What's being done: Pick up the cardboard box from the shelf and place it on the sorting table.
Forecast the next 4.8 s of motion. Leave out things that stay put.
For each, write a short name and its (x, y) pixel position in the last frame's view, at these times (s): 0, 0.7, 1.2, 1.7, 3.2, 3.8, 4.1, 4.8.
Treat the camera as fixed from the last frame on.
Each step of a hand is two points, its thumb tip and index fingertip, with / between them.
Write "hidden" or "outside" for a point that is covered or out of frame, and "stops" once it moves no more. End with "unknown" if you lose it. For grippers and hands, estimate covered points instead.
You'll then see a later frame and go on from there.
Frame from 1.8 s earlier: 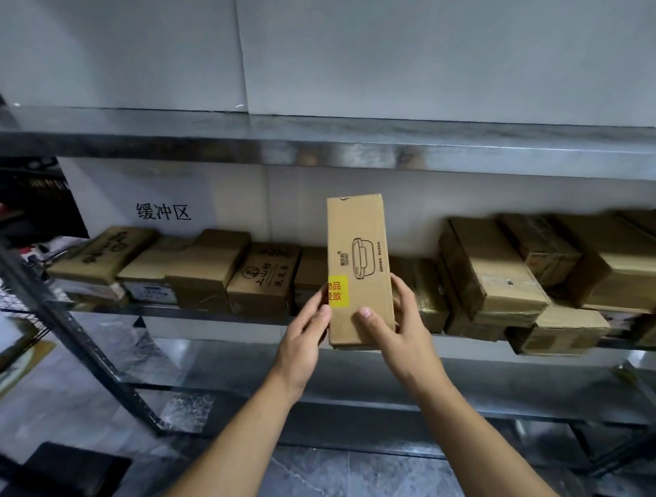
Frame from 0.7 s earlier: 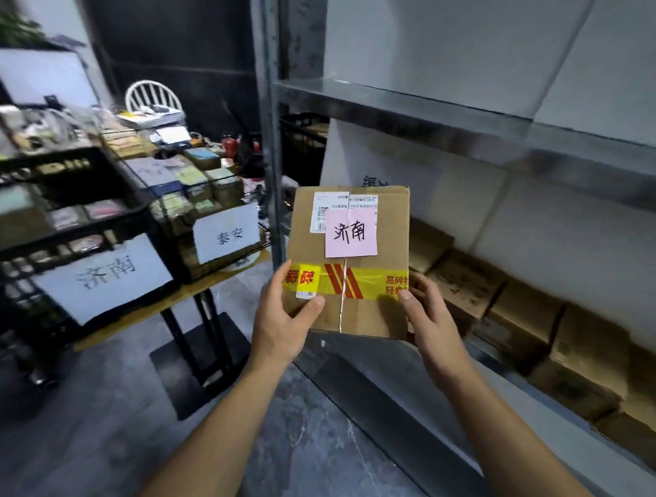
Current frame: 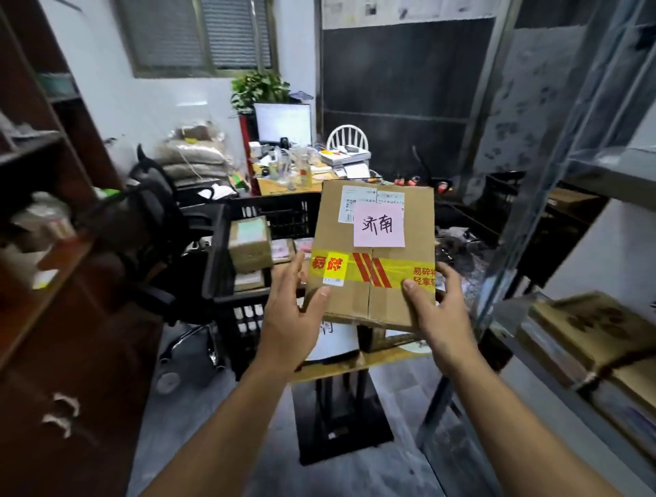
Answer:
cardboard box with yellow tape and pink note: (371, 254) (299, 222) (295, 232) (298, 238) stops
left hand: (326, 286)/(303, 249) (256, 223)/(245, 213) (264, 230)/(255, 221) (272, 237)/(265, 224) (287, 219)/(290, 207) (424, 251)/(433, 231) (583, 345)/(602, 312) unknown
right hand: (402, 279)/(426, 259) (320, 214)/(333, 207) (312, 224)/(323, 220) (289, 246)/(298, 228) (317, 226)/(329, 220) (476, 283)/(502, 273) outside unknown

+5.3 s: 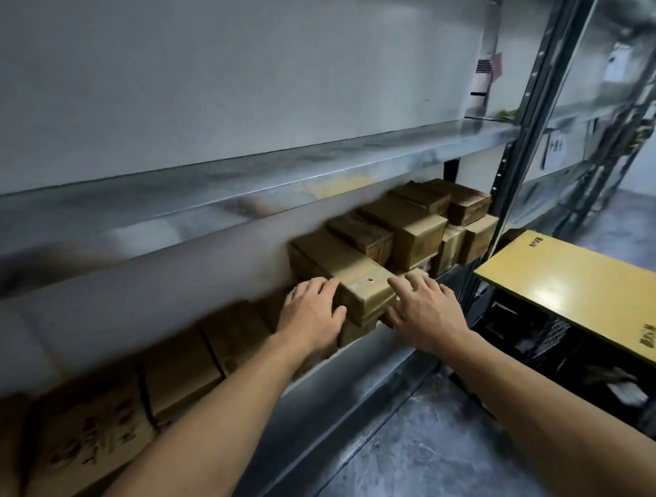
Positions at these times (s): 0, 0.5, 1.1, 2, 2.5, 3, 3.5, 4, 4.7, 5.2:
long cardboard box with blue note: (341, 272) (346, 270) (342, 283) (269, 376) outside hidden hidden hidden hidden hidden
left hand: (344, 301)/(336, 274) (343, 294)/(327, 274) (377, 299)/(347, 299) (298, 435)/(232, 440) outside unknown
right hand: (382, 303)/(389, 279) (369, 269)/(367, 262) (384, 291)/(370, 287) (330, 369)/(314, 346) outside/(192, 446) unknown

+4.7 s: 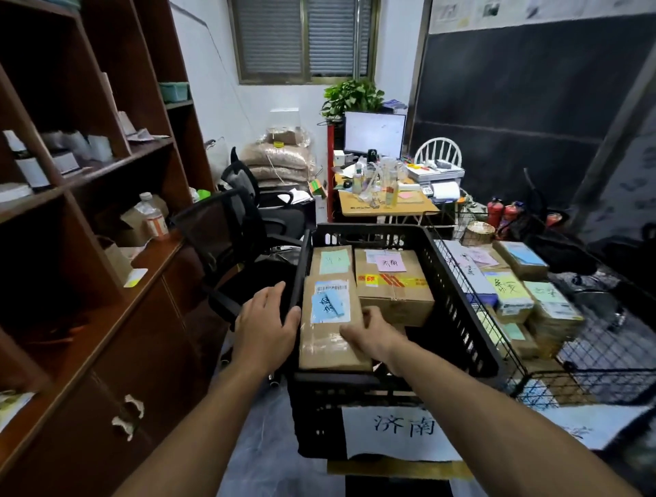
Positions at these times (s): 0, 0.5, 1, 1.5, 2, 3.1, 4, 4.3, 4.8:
left hand: (295, 305)/(279, 280) (310, 315)/(301, 289) (320, 298)/(316, 272) (478, 347)/(479, 310) outside unknown
right hand: (342, 329)/(359, 314) (330, 349)/(348, 312) (352, 328)/(362, 309) (552, 391)/(575, 366) unknown

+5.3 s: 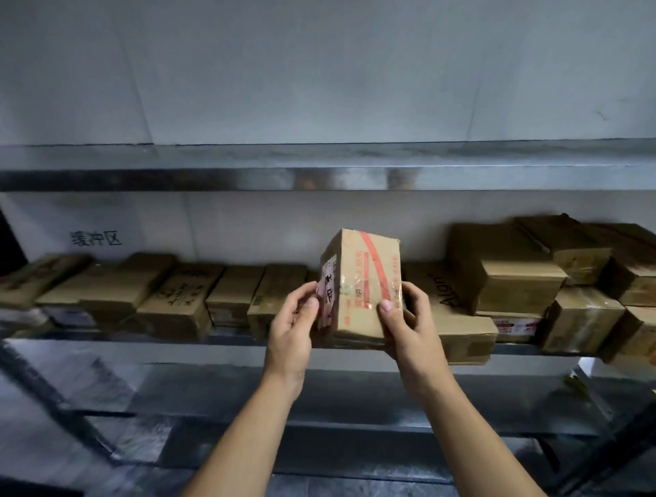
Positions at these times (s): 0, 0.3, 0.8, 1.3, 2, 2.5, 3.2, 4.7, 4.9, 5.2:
small cardboard box with red print and pink note: (359, 287) (242, 300) outside outside outside outside outside outside stops
left hand: (317, 300)/(323, 285) (222, 317)/(198, 288) outside outside outside outside outside outside stops
right hand: (381, 301)/(394, 281) (281, 317)/(287, 299) outside outside outside outside outside outside outside outside

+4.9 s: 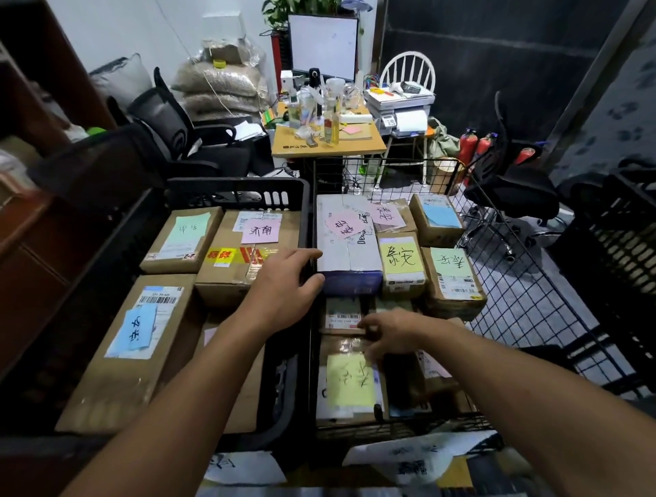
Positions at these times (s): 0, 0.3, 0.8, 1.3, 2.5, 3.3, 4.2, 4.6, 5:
small cardboard box with red print and pink note: (436, 371) (436, 371) (436, 390) (443, 395) stops
left hand: (320, 273)/(318, 247) (320, 271)/(319, 246) (343, 264)/(344, 238) (350, 278)/(357, 249) unknown
right hand: (365, 357)/(358, 319) (372, 347)/(363, 309) (407, 383)/(394, 352) (407, 315)/(421, 296) unknown

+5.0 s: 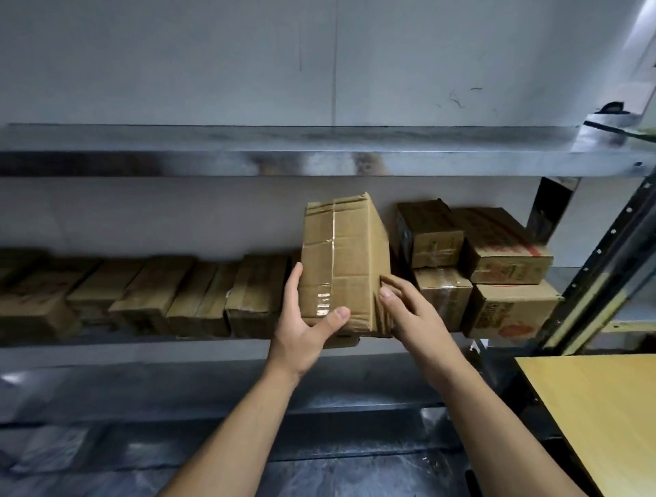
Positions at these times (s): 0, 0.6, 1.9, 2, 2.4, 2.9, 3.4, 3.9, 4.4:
plain cardboard box with pink note and white label: (345, 266) (234, 276) outside outside outside outside outside outside outside
left hand: (347, 312)/(302, 263) (201, 312)/(160, 287) outside outside outside outside outside outside outside
right hand: (380, 288)/(379, 272) (287, 294)/(287, 269) outside outside outside outside outside outside outside

